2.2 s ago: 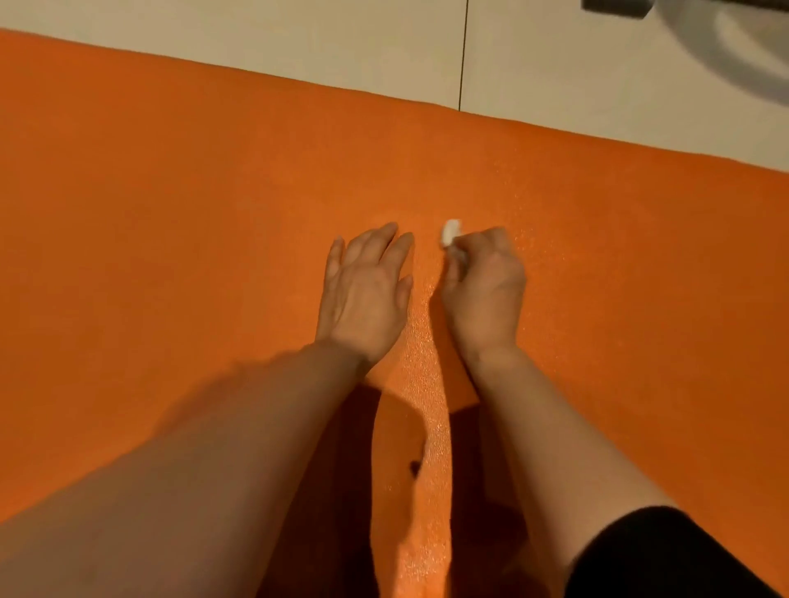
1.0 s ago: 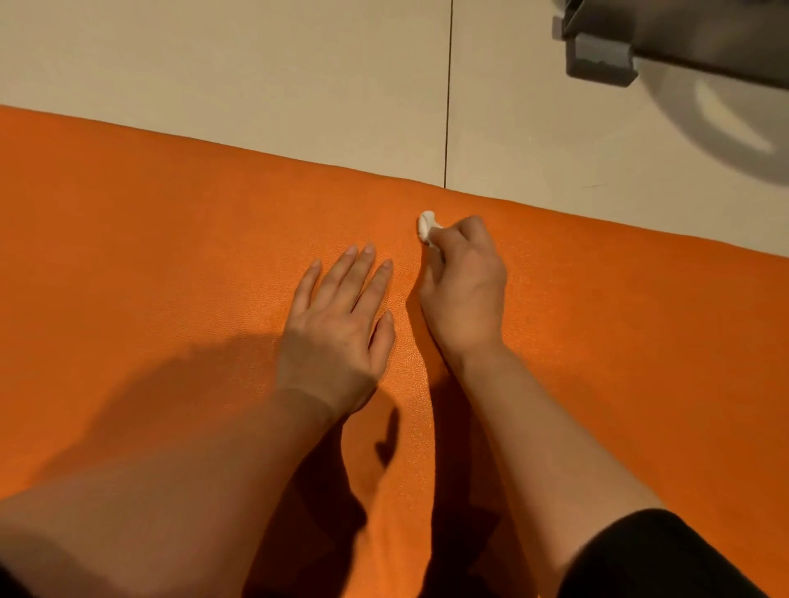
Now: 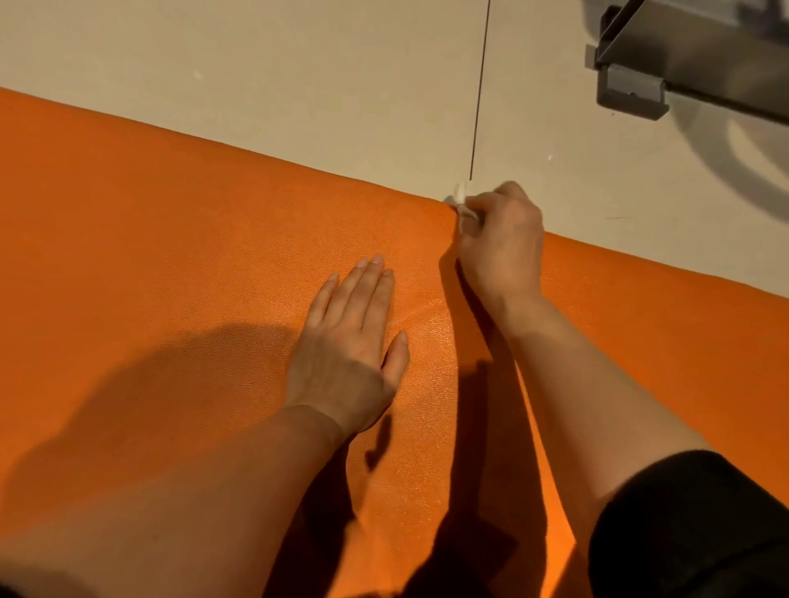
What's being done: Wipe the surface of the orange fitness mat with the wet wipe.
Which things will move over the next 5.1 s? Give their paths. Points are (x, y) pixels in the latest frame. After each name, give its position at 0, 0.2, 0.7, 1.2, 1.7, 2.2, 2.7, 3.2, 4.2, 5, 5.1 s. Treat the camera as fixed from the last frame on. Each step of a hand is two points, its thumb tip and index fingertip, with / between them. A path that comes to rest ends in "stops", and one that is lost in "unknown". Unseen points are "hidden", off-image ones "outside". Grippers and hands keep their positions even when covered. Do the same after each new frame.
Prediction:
crumpled white wet wipe: (461, 201) (373, 190) (396, 206) (456, 237) (394, 267) (326, 318) (332, 363) (347, 408) (318, 513) outside outside
left hand: (398, 327)/(381, 270) (397, 327)/(374, 270) (402, 327)/(378, 271) (375, 319)/(373, 247) (339, 361)/(326, 284) (323, 396)/(314, 316) (297, 455)/(281, 368) (280, 517)/(271, 415) outside/(274, 519) outside/(258, 597) outside
right hand: (473, 207)/(466, 207) (394, 203)/(379, 201) (419, 228)/(406, 216) (471, 258)/(464, 247) (405, 291)/(402, 285) (337, 339)/(340, 332) (357, 378)/(355, 368) (363, 424)/(361, 400) (322, 546)/(327, 514) outside outside

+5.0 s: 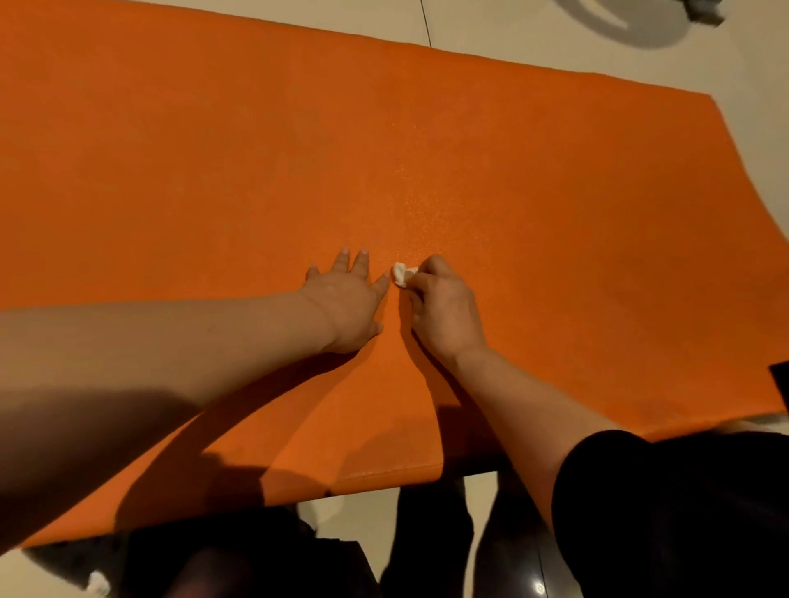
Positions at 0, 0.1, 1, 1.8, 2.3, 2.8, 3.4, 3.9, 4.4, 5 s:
crumpled white wet wipe: (402, 274) (446, 270) (465, 325) (505, 387) (488, 428) (381, 441) (408, 399) (414, 349) (380, 330) (340, 313)
left hand: (380, 322)/(387, 267) (377, 327)/(386, 275) (391, 389)/(399, 335) (406, 465)/(413, 394) (396, 466)/(413, 398) (378, 459)/(383, 379) (353, 469)/(355, 366) (336, 425)/(323, 340) (335, 413)/(321, 336) (331, 364)/(319, 296)
right hand: (418, 288)/(410, 284) (462, 282)/(455, 279) (477, 335)/(472, 335) (517, 401)/(512, 404) (497, 459)/(489, 444) (385, 475)/(381, 454) (420, 410)/(416, 396) (428, 355)/(427, 349) (387, 338)/(387, 339) (357, 321)/(355, 320)

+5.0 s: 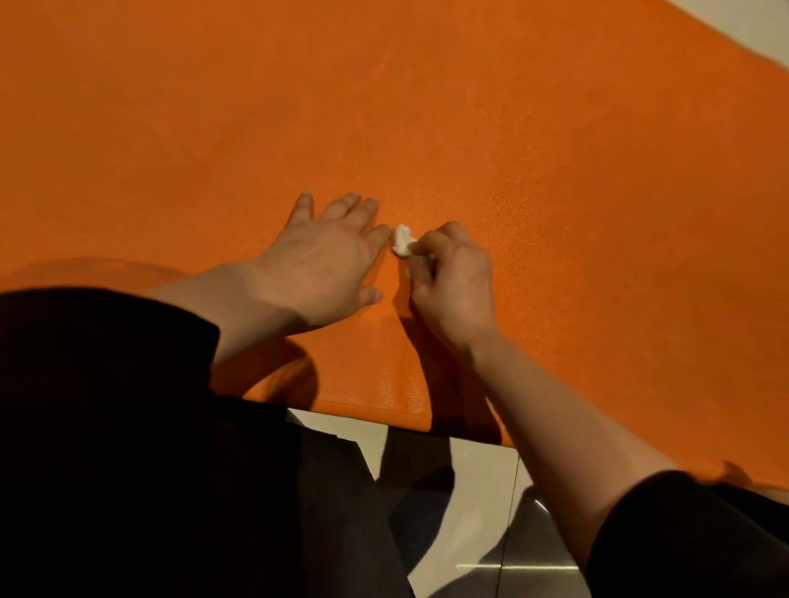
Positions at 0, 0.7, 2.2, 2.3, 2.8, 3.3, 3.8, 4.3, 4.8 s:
crumpled white wet wipe: (404, 242) (440, 165) (509, 69) (469, 58) (454, 46) outside outside outside outside
left hand: (382, 290)/(390, 216) (409, 190)/(421, 124) (431, 70)/(436, 22) (430, 69)/(435, 22) (437, 18)/outside outside outside outside outside
right hand: (420, 255)/(417, 254) (444, 176)/(442, 174) (517, 82)/(510, 89) (471, 77)/(465, 79) (464, 63)/(454, 65) (504, 18)/(493, 16) outside outside outside

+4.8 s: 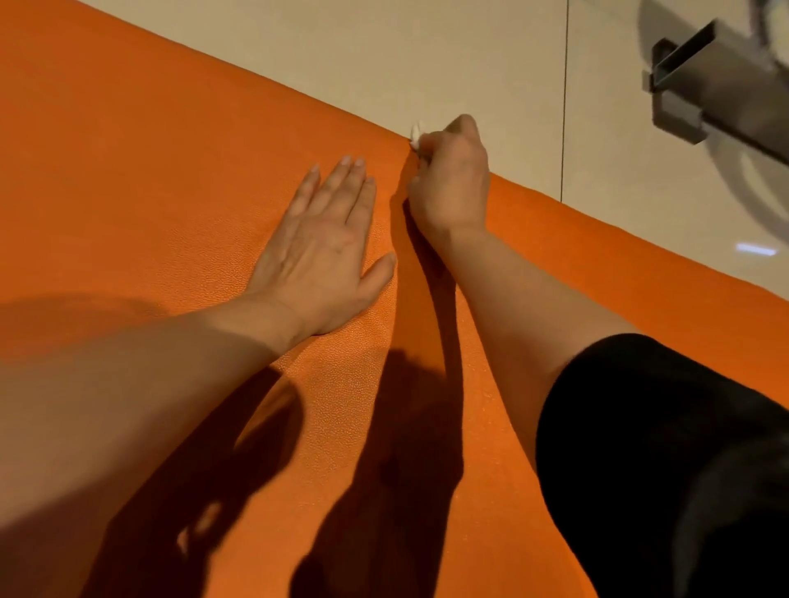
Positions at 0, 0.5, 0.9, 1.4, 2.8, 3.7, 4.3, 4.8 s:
crumpled white wet wipe: (417, 137) (411, 134) (374, 130) (399, 153) (388, 304) (333, 467) (233, 580) outside
left hand: (396, 248)/(367, 169) (364, 233)/(353, 170) (292, 235)/(274, 166) (290, 233)/(273, 167) (231, 472)/(243, 389) outside/(201, 551) outside outside
right hand: (433, 152)/(418, 143) (437, 151)/(423, 159) (392, 142)/(383, 148) (425, 181)/(413, 167) (420, 347)/(401, 322) (361, 531)/(341, 482) outside/(258, 580) outside

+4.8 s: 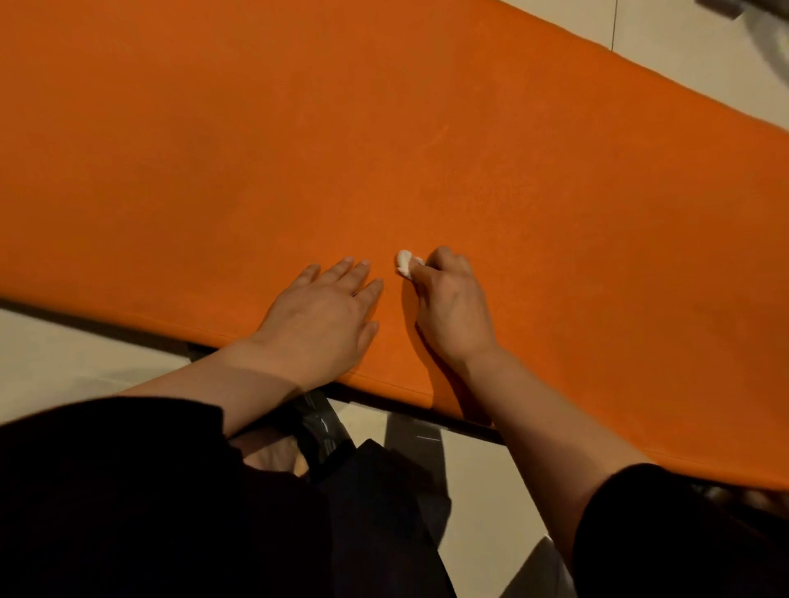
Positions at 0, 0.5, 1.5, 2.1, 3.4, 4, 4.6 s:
crumpled white wet wipe: (406, 263) (430, 295) (429, 386) (283, 318) (316, 272) (392, 243) (334, 213)
left hand: (382, 313)/(386, 264) (365, 339)/(371, 285) (343, 352)/(363, 302) (264, 307)/(280, 256) (301, 267)/(294, 243) (312, 239)/(303, 218) (323, 215)/(323, 188)
right hand: (429, 282)/(417, 271) (451, 314)/(441, 306) (434, 437)/(429, 401) (302, 342)/(296, 340) (327, 284)/(326, 288) (405, 246)/(403, 249) (344, 225)/(339, 225)

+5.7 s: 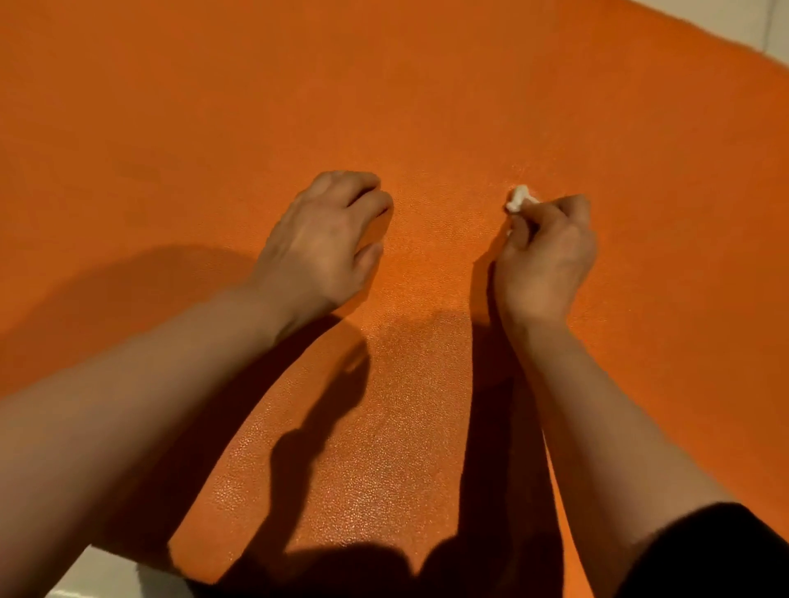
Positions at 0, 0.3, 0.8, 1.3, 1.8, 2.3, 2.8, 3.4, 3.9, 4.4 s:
crumpled white wet wipe: (519, 199) (465, 186) (532, 126) (462, 81) (501, 31) outside outside outside outside outside
left hand: (375, 244)/(378, 201) (392, 227)/(395, 178) (402, 189)/(406, 146) (429, 110)/(432, 63) (450, 69)/(447, 10) (449, 65)/outside (451, 48)/outside (376, 19)/outside (375, 16)/outside (347, 94)/(342, 16)
right hand: (526, 219)/(517, 214) (474, 214)/(465, 203) (541, 137)/(530, 145) (470, 106)/(463, 110) (519, 56)/(506, 48) outside/(553, 9) outside outside outside (437, 24)/(426, 14)

